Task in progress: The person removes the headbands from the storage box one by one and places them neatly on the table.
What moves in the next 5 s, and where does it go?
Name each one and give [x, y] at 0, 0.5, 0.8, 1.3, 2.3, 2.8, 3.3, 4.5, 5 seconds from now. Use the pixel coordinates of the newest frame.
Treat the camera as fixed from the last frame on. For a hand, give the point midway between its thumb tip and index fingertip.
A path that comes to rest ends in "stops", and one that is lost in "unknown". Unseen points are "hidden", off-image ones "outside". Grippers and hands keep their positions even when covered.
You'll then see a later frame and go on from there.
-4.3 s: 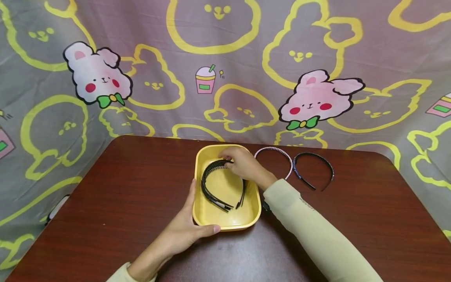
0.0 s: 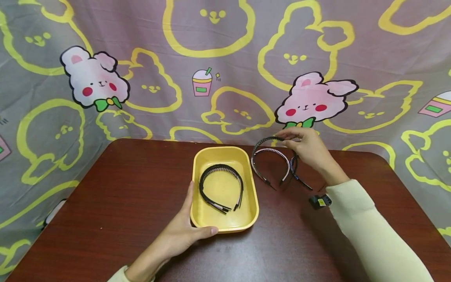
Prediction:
black toothed headband: [273, 161] [303, 165] [316, 169] [331, 172] [350, 177] stops
right hand: [279, 140] [305, 143] [321, 147] [335, 153] [353, 158] [359, 159] [356, 161] stops

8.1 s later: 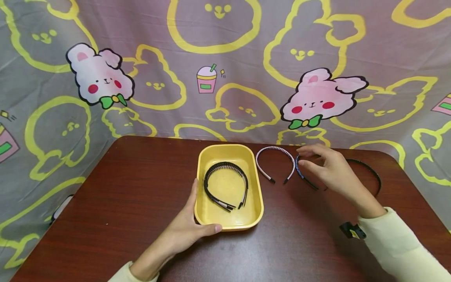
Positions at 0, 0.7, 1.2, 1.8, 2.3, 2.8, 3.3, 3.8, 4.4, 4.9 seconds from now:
right hand: [298, 157] [263, 162] [243, 162] [231, 160] [225, 159] stops

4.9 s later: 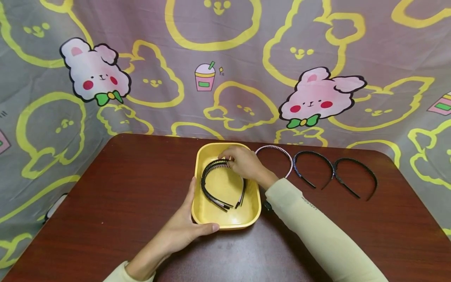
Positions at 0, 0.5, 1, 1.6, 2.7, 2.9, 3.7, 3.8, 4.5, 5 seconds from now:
black toothed headband: [223, 183] [223, 181] [223, 178] [228, 174] [257, 175] [263, 177] [286, 191] [287, 193] [285, 204] [283, 207]
right hand: [223, 161] [223, 158] [224, 155] [229, 149] [259, 150] [265, 153] [290, 167] [291, 170] [289, 182] [286, 185]

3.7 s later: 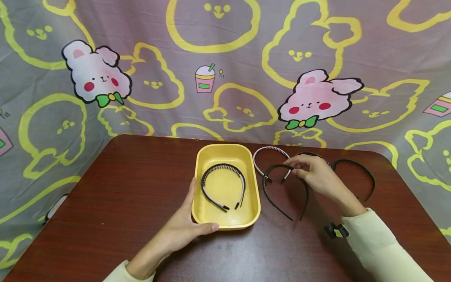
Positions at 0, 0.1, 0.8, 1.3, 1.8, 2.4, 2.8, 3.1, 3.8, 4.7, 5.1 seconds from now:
black toothed headband: [285, 191] [286, 193] [284, 204] [282, 207] stops
right hand: [289, 168] [290, 170] [288, 182] [286, 185] [284, 186] [283, 186] [283, 186] [284, 186] [284, 186] [284, 180] [282, 175]

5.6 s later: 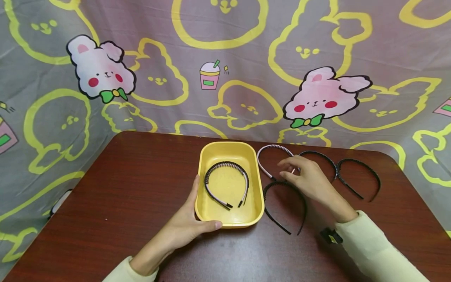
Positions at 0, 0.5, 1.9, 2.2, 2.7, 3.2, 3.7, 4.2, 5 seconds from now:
right hand: [280, 171] [272, 167] [239, 166] [234, 163] [228, 160] stops

